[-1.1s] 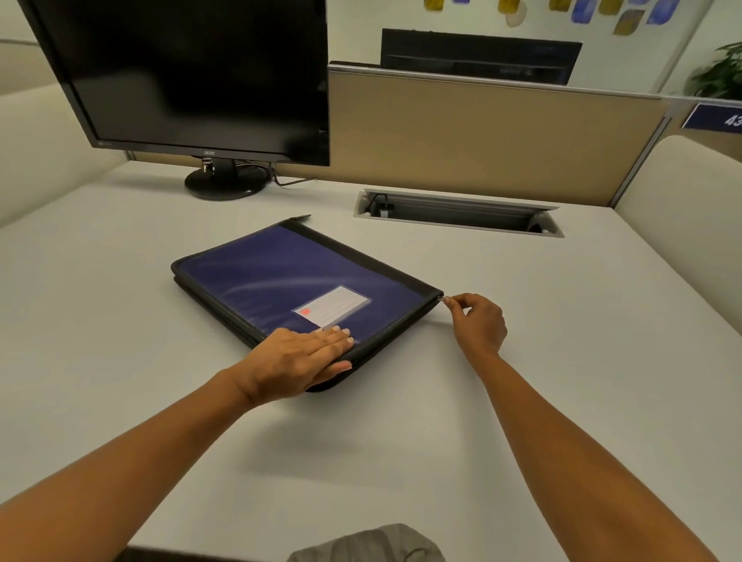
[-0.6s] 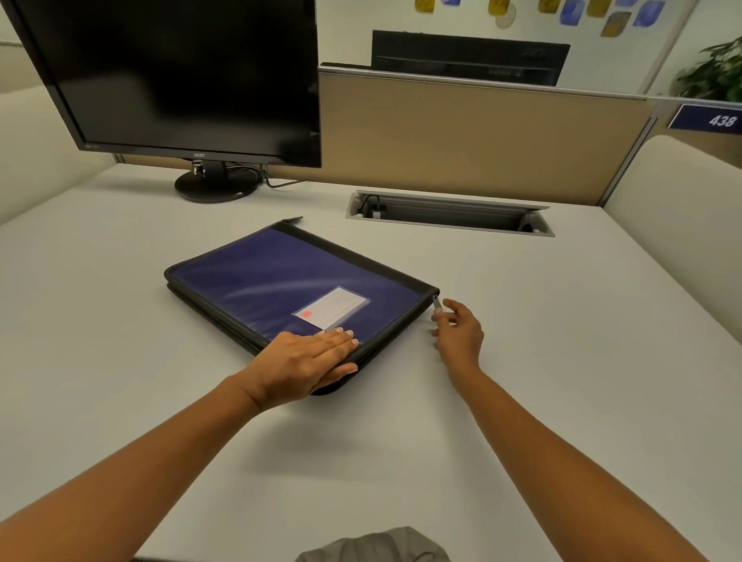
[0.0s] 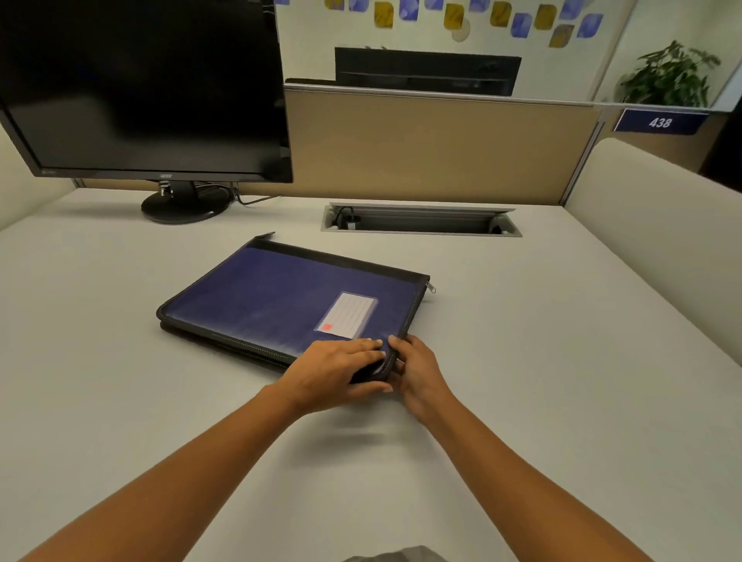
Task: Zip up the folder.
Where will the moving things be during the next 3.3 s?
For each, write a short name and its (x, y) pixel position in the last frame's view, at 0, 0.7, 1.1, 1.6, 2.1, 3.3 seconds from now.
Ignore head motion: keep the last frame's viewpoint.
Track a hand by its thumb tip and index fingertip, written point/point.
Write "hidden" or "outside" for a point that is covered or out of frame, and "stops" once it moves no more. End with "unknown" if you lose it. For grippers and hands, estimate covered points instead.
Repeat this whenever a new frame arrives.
blue zip folder with black trim: (299, 304) (340, 277) (332, 292) (341, 293) (347, 317) (346, 299)
left hand: (378, 392)/(378, 356) (307, 210)/(284, 172) (279, 220)/(278, 237) (270, 266)/(262, 294) (278, 304)/(281, 320) (333, 335)/(310, 303)
right hand: (388, 336)/(381, 331) (467, 224)/(453, 216) (474, 192)/(459, 200) (408, 307)/(409, 294) (411, 319)/(416, 313) (355, 338)/(370, 310)

